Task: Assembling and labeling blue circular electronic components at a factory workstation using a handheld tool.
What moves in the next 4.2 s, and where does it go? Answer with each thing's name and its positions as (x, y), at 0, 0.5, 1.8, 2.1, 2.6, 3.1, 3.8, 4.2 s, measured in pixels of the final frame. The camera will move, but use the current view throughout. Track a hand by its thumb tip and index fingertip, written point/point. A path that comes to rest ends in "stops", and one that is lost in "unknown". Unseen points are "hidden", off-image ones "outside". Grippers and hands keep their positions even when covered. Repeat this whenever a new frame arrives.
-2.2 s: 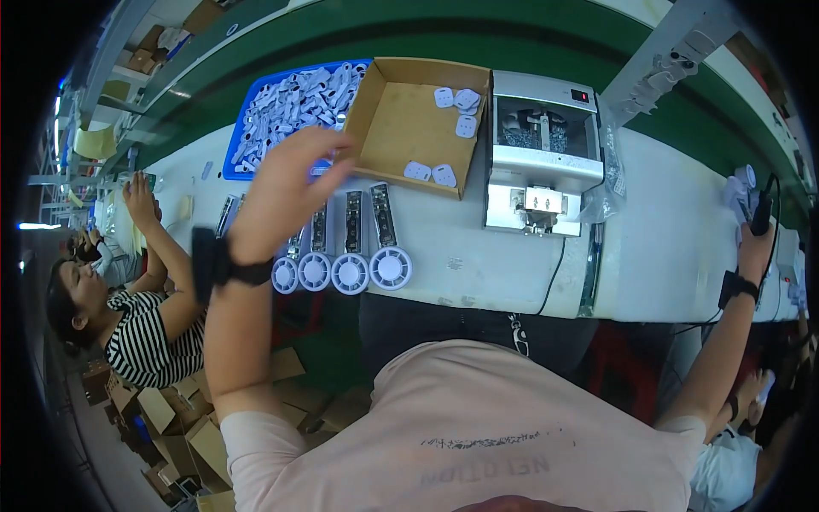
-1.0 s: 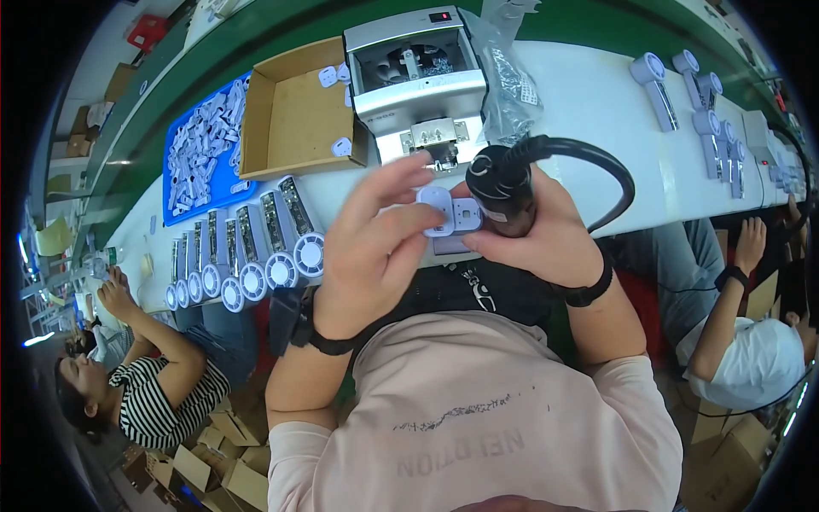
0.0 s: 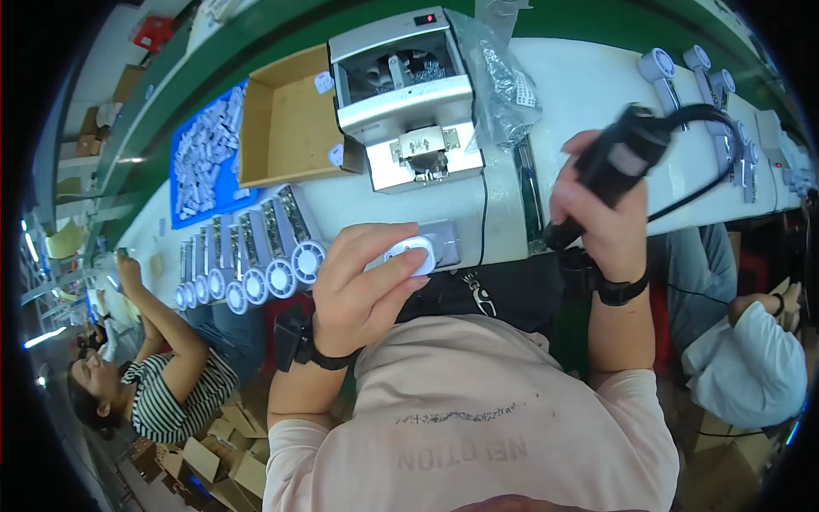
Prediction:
black electric screwdriver: (609, 169) (495, 92) (324, 308) (469, 110) (460, 158) (327, 347) (680, 278) (679, 178)
lavender handheld fan: (433, 247) (415, 264) (433, 264) (418, 266) (421, 262) (427, 259) (339, 245) (167, 248)
small square lavender end cap: (411, 256) (427, 259) (444, 257) (426, 259) (432, 253) (436, 249) (330, 231) hidden
left hand: (427, 277)/(426, 252) (443, 279)/(431, 254) (462, 276)/(444, 240) (447, 284)/(419, 253) (449, 275)/(425, 238) (452, 268)/(433, 231) (361, 279)/(313, 206) (172, 266)/(158, 228)
right hand: (555, 191)/(570, 150) (396, 138)/(410, 82) (341, 351)/(306, 201) (394, 133)/(407, 63) (435, 160)/(422, 40) (331, 384)/(310, 211) unknown

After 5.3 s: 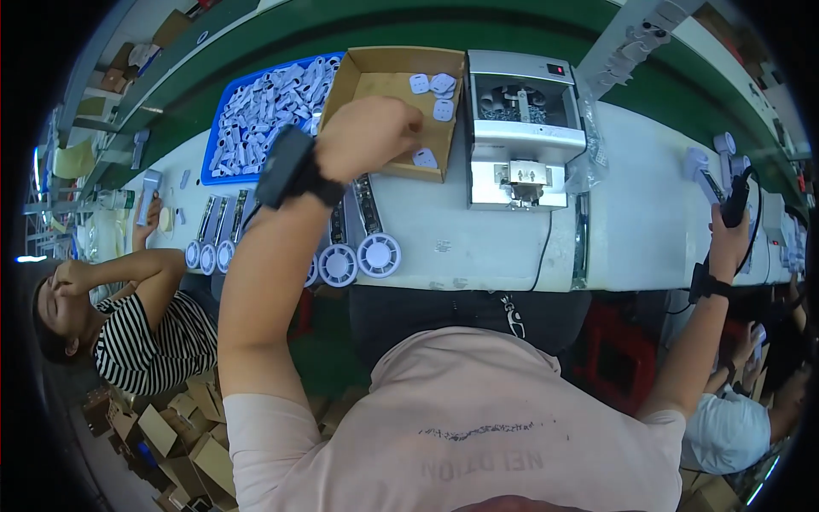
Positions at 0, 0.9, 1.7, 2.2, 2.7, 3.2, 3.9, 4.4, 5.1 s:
black electric screwdriver: (735, 205) (547, 224) (633, 236) (606, 122) (693, 268) (663, 281) (615, 132) (669, 306) (656, 299)
lavender handheld fan: (704, 178) (505, 248) (487, 259) (492, 271) (498, 268) (508, 271) (503, 274) (505, 268) (529, 265)
small square lavender end cap: (425, 159) (443, 144) (507, 253) (511, 264) (516, 258) (522, 267) (515, 269) (518, 260) (536, 257)
left hand: (413, 137)/(414, 123) (426, 159)/(432, 135) (507, 275)/(520, 265) (515, 287)/(527, 271) (519, 279)/(522, 237) (525, 283)/(528, 251) (519, 293)/(514, 258) (521, 281)/(520, 246) (530, 273)/(534, 231)
right hand: (719, 205)/(731, 207) (524, 262)/(531, 220) (580, 251)/(600, 207) (526, 137)/(554, 103) (701, 297)/(723, 167) (589, 305)/(655, 209) (533, 150)/(556, 118) (683, 364)/(726, 257) (650, 330)/(695, 240)

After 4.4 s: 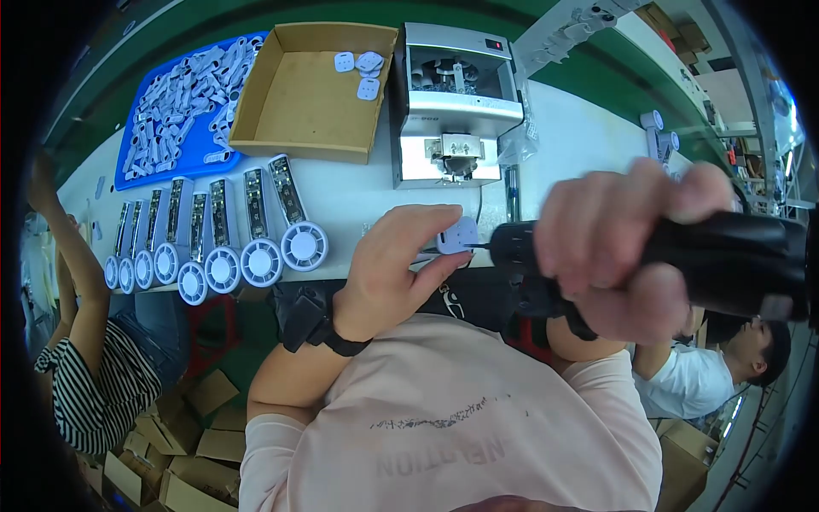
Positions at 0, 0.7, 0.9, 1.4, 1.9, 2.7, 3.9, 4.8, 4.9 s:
black electric screwdriver: (665, 259) (638, 251) (654, 262) (601, 205) (570, 197) (573, 187) stops
lavender handheld fan: (442, 246) (466, 240) (482, 253) (432, 233) (418, 231) (390, 225) (377, 221) (413, 235) (417, 236)
small square lavender end cap: (457, 236) (472, 231) (489, 248) hidden hidden hidden hidden hidden hidden
oblong lavender handle cover: hidden hidden hidden hidden hidden (217, 117) (371, 217) (421, 238) (426, 241)
left hand: (461, 258)/(460, 220) (468, 248)/(472, 204) (464, 272)/(489, 222) (413, 246)/(462, 210) (402, 233)/(428, 196) (212, 129)/(213, 112) (375, 243)/(385, 216) (401, 267)/(411, 244) (405, 269)/(414, 245)
right hand: (682, 312)/(715, 210) (637, 285)/(666, 199) (721, 306)/(740, 255) (604, 184)/(599, 187) (575, 178)/(589, 174) (529, 209)/(536, 178) (404, 242)/(409, 234) (433, 253)/(437, 230) (435, 258)/(437, 230)

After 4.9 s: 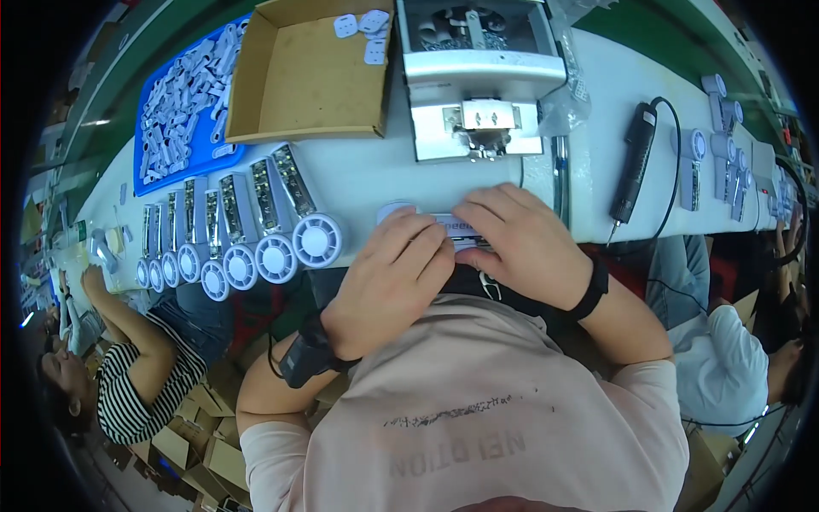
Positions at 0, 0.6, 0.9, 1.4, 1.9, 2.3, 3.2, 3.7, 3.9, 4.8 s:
lavender handheld fan: (442, 228) (449, 241) (453, 240) (460, 241) (463, 243) (425, 292) (135, 192) (130, 217) (127, 240) (127, 240)
lavender handheld fan: (305, 209) (305, 209) (305, 209) (305, 209) (305, 209) (305, 209) (369, 238) (393, 246) (408, 247) (420, 236)
oblong lavender handle cover: (457, 228) (452, 237) (453, 242) (458, 232) (471, 230) (473, 256) hidden hidden hidden hidden
oblong lavender handle cover: hidden hidden hidden hidden hidden hidden hidden (218, 120) (394, 246) (439, 236)
left hand: (431, 261)/(441, 235) (437, 264)/(446, 219) (437, 261)/(443, 219) (435, 253)/(434, 227) (449, 246)/(444, 225) (420, 275)/(416, 257) (142, 185)/(136, 176) (216, 135)/(218, 122) (368, 256)/(382, 226) (423, 252)/(429, 227)
right hand: (468, 246)/(470, 214) (475, 260)/(461, 220) (473, 256)/(463, 220) (473, 253)/(464, 217) (473, 249)/(468, 216) (468, 263)/(455, 222) (390, 292)/(361, 270) (402, 263)/(403, 211) (432, 271)/(419, 206) (459, 245)/(457, 233)

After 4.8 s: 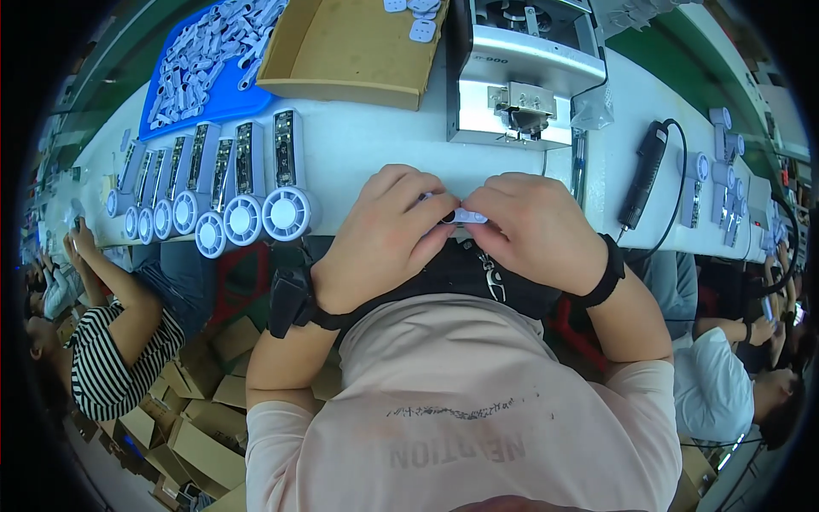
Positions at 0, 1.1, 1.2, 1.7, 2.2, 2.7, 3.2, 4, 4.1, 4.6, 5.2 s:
lavender handheld fan: (448, 211) (443, 213) (444, 208) (448, 215) (463, 219) (458, 214) (392, 216) hidden hidden hidden hidden
lavender handheld fan: (287, 179) (287, 179) (287, 179) (287, 179) (287, 179) (287, 179) (287, 179) (365, 231) (430, 219) (476, 204) (472, 199)
oblong lavender handle cover: (463, 216) (455, 222) (458, 221) (453, 211) (462, 213) (461, 210) (391, 217) hidden hidden hidden hidden
oblong lavender handle cover: hidden hidden hidden hidden hidden hidden hidden (195, 111) (248, 86) (387, 197) (469, 242)
left hand: (444, 232)/(456, 206) (440, 233)/(456, 214) (442, 231)/(457, 214) (430, 234)/(440, 204) (443, 233)/(459, 190) (455, 234)/(469, 187) (348, 234)/(354, 193) (191, 114)/(182, 101) (238, 92)/(230, 78) (353, 189)/(367, 175) (447, 244)/(451, 219)
right hand: (482, 228)/(482, 215) (473, 238)/(494, 223) (473, 235)/(495, 216) (473, 234)/(478, 198) (476, 236)/(477, 198) (481, 233)/(476, 200) (514, 216)/(511, 178) (409, 237)/(396, 214) (456, 234)/(452, 204) (481, 260)/(493, 225) (499, 260)/(502, 239)

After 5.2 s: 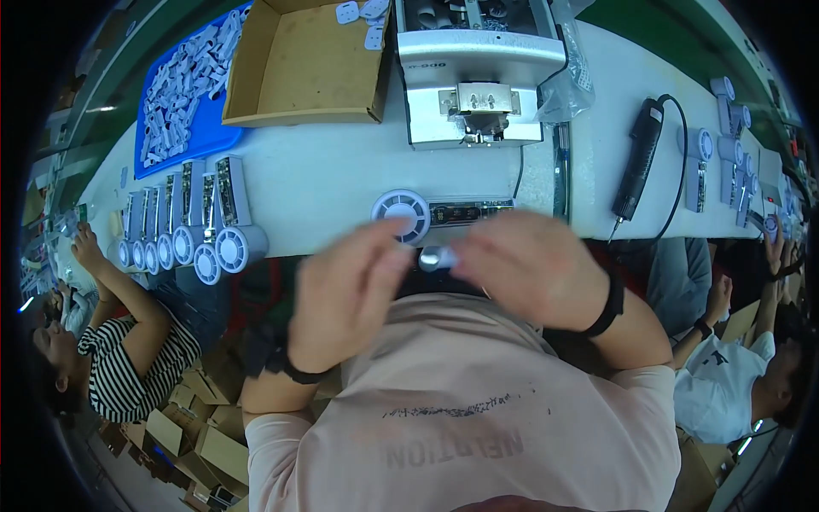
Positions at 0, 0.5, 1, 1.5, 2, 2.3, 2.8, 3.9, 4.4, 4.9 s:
lavender handheld fan: (438, 214) (449, 208) (451, 210) (455, 208) (451, 207) (449, 208) (447, 210) (446, 236) (416, 228) (112, 178)
oblong lavender handle cover: (438, 259) (457, 213) (456, 217) (459, 218) (452, 217) (451, 216) (447, 218) (450, 229) (418, 226) hidden
left hand: (415, 262)/(419, 237) (440, 231)/(449, 206) (440, 231)/(447, 208) (440, 231)/(448, 204) (439, 228)/(441, 202) (439, 226)/(440, 202) (436, 232)/(441, 209) (444, 254)/(442, 227) (371, 242)/(368, 219) (117, 188)/(108, 181)
right hand: (473, 272)/(471, 253) (475, 224)/(484, 209) (479, 228)/(500, 216) (487, 227)/(505, 216) (485, 227)/(501, 217) (482, 227)/(496, 217) (481, 230)/(494, 221) (474, 253)/(463, 214) (483, 255)/(475, 201) (278, 208)/(241, 197)

